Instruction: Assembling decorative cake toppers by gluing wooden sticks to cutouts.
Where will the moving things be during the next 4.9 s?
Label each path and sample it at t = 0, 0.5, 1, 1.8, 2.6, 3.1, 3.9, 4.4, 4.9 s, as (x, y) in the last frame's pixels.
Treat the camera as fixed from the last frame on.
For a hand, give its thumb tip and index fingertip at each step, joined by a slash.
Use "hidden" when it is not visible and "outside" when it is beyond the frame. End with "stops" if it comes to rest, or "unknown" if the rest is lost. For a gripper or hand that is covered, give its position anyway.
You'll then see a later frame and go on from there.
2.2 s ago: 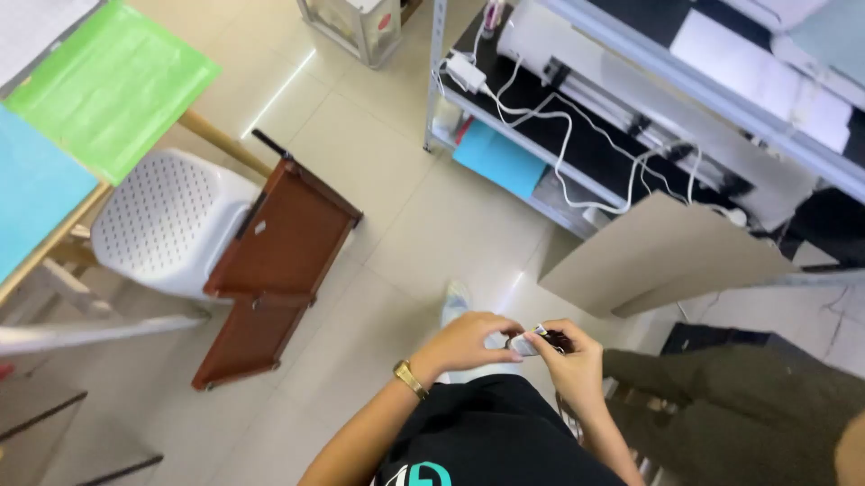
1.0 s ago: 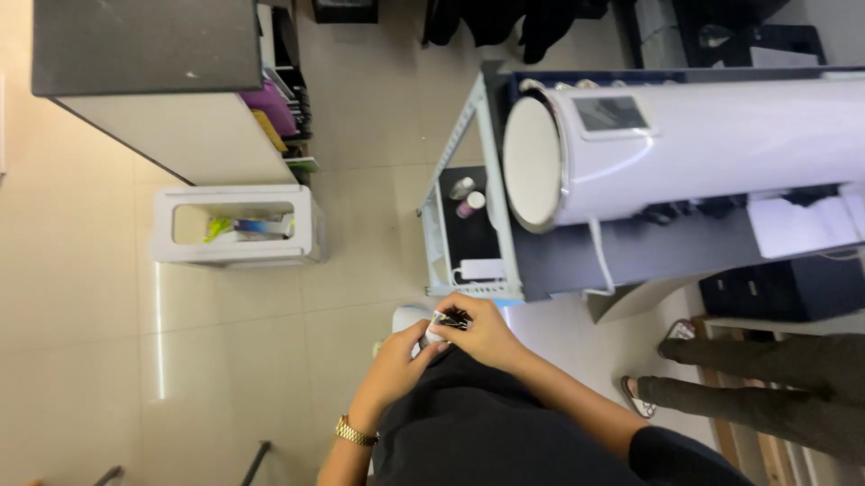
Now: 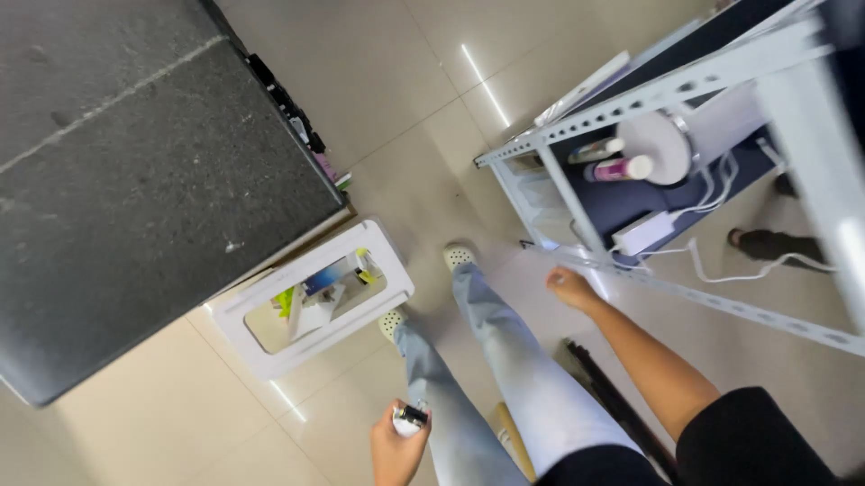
white glue tube with binder clip: (409, 420) (395, 389) (385, 370) (491, 199) (353, 386) outside outside outside outside
clear plastic container: hidden (523, 180) (529, 178) (513, 220) (488, 358) (419, 441) outside outside outside
clear container lid with latches: hidden hidden hidden (512, 215) (461, 382) outside outside outside outside
right hand: (549, 278)/(545, 282) (549, 172)/(532, 172) (548, 162)/(537, 167) (514, 233)/(512, 237) (553, 468)/(549, 444) outside outside (18, 439)/(58, 435) outside

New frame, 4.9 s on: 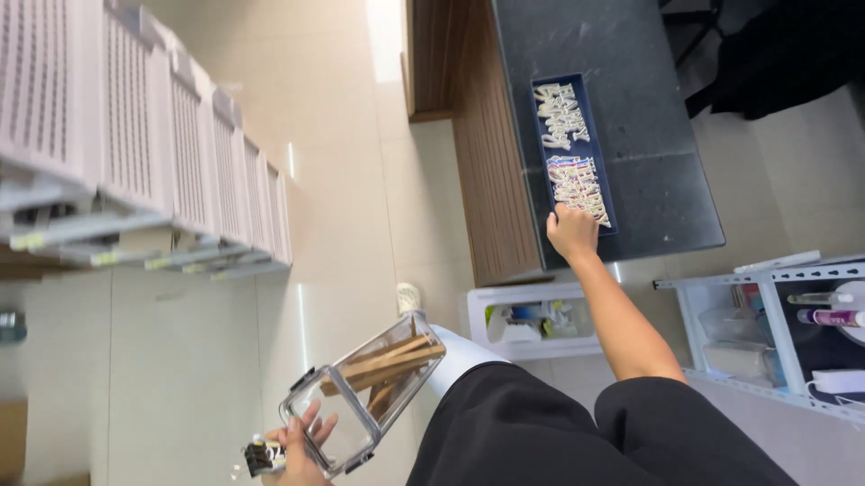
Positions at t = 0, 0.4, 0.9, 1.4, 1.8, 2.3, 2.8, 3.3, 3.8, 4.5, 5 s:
white glue tube with binder clip: (265, 456) (184, 258) outside outside outside outside outside outside outside outside outside
clear plastic container: (368, 389) (290, 235) outside outside outside outside outside outside outside stops
clear container lid with latches: (328, 423) (251, 258) outside outside outside outside outside outside outside outside outside
navy tray of birthday cutouts: (573, 155) (548, 109) (549, 75) (540, 30) outside stops
gold Happy Birthday cutout: (580, 190) (558, 148) (554, 109) (552, 56) (543, 33) stops
left hand: (290, 417)/(292, 439) (213, 235)/(209, 245) outside outside outside outside outside outside outside outside outside
right hand: (553, 214)/(562, 223) (533, 173)/(540, 175) (526, 123)/(528, 115) (528, 62)/(527, 55) outside outside outside outside outside outside outside

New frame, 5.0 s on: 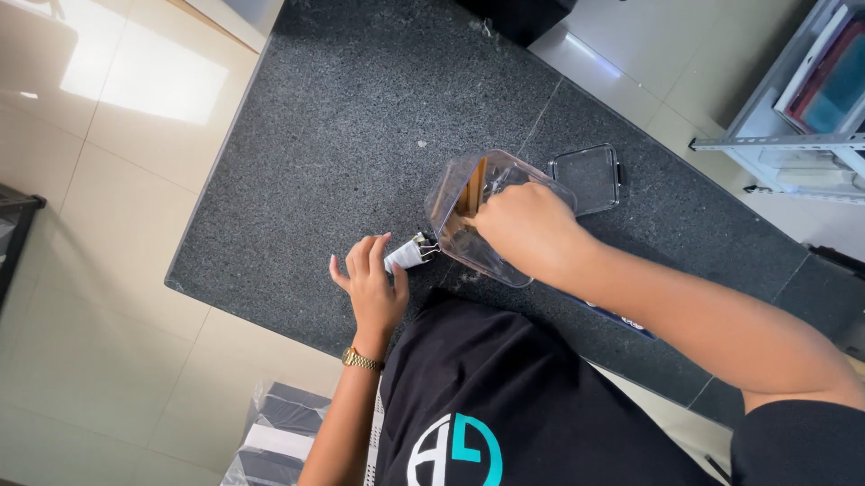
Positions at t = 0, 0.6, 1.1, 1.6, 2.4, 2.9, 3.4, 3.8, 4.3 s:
bundle of wooden sticks: hidden (468, 185) (467, 186) (671, 264) (846, 447) outside (856, 462) outside outside
left hand: (394, 268)/(387, 235) (454, 242)/(427, 220) (438, 240)/(431, 217) (419, 287)/(422, 263) outside/(796, 456) (827, 475)/(829, 443) (830, 460)/(830, 485) (861, 483)/(862, 485) (858, 480)/(844, 475)
right hand: (498, 235)/(505, 230) (456, 226)/(464, 224) (462, 236)/(463, 243) (772, 281)/(756, 254) (842, 478)/outside outside outside outside outside

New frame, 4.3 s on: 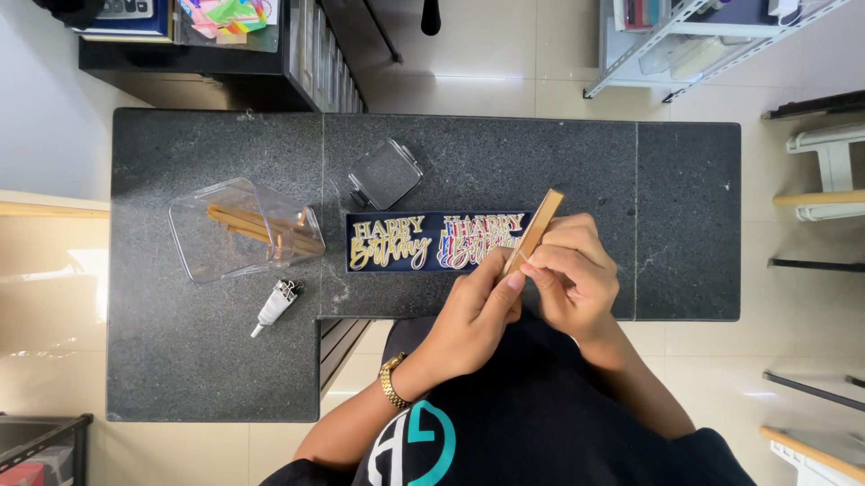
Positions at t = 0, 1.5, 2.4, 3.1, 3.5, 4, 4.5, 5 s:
bundle of wooden sticks: (524, 247) (539, 233) (550, 236) (571, 238) (536, 235) (542, 240) (537, 244) (577, 235)
left hand: (516, 272)/(533, 277) (515, 266)/(522, 237) (526, 268)/(535, 253) (543, 266)/(552, 260) (513, 263)/(539, 274) (517, 271)/(536, 280) (508, 271)/(529, 291) (544, 272)/(554, 270)
right hand: (523, 259)/(527, 262) (548, 224)/(543, 226) (560, 222)/(564, 218) (590, 218)/(599, 219) (537, 248)/(552, 232) (556, 254)/(549, 259) (545, 268)/(539, 274) (584, 226)/(575, 227)

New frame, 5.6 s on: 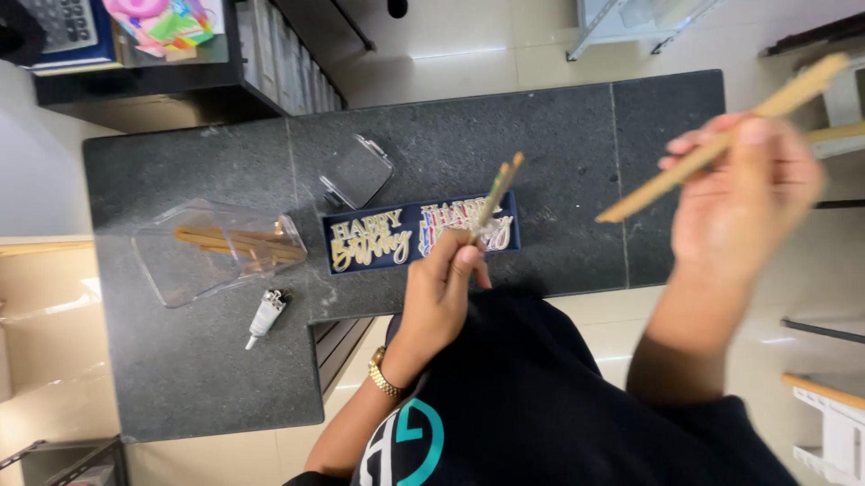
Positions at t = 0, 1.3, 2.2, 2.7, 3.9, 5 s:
bundle of wooden sticks: (723, 140) (560, 193) stops
flat wooden stick: (492, 205) (490, 204) (507, 213) (500, 248) (496, 212) (518, 268)
left hand: (471, 248)/(481, 257) (484, 254)/(497, 239) (483, 253)/(479, 230) (499, 274)/(515, 278) (496, 261)/(485, 242) (492, 298)/(504, 292)
right hand: (746, 120)/(724, 130) (490, 225)/(494, 222) (489, 229)/(491, 230) (511, 245)/(512, 250) (486, 225)/(498, 218) (540, 243)/(546, 218)

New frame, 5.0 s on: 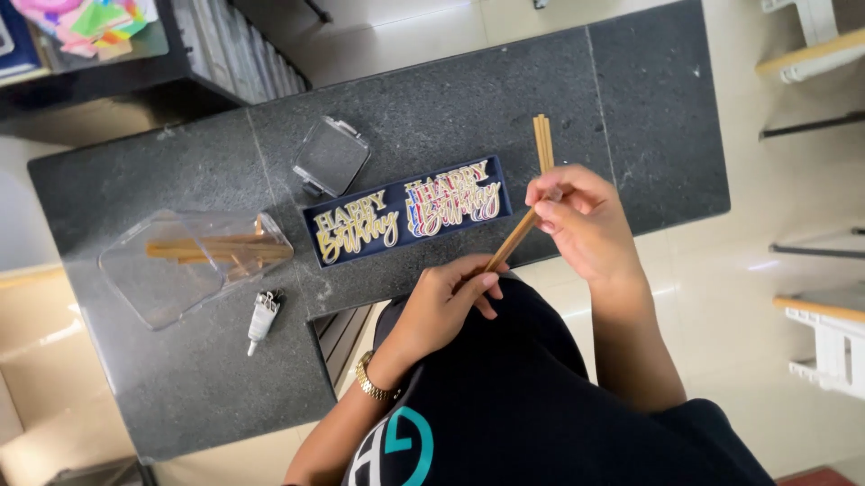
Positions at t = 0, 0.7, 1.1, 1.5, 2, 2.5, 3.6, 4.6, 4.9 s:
gold Happy Birthday cutout: (456, 197) (456, 197) (456, 197) (456, 197) (456, 197) (456, 197) (452, 191) (456, 216) (456, 220)
flat wooden stick: (515, 238) (554, 190) (553, 177) (541, 162) (549, 156) (581, 153) (541, 205) (479, 248) (478, 250)
left hand: (492, 273)/(504, 265) (567, 212)/(553, 210) (562, 182)/(546, 179) (560, 178)/(543, 183) (562, 179)/(560, 174) (588, 189)/(580, 180) (437, 202)/(431, 192) (422, 224)/(412, 211) (422, 227)/(412, 214)
right hand: (535, 208)/(538, 181) (789, 211)/(800, 202) (675, 219)/(679, 208) (688, 153)/(688, 155) (750, 111)/(741, 109) (570, 162)/(562, 160) (537, 214)/(526, 210) (480, 261)/(464, 239) (481, 264)/(465, 242)

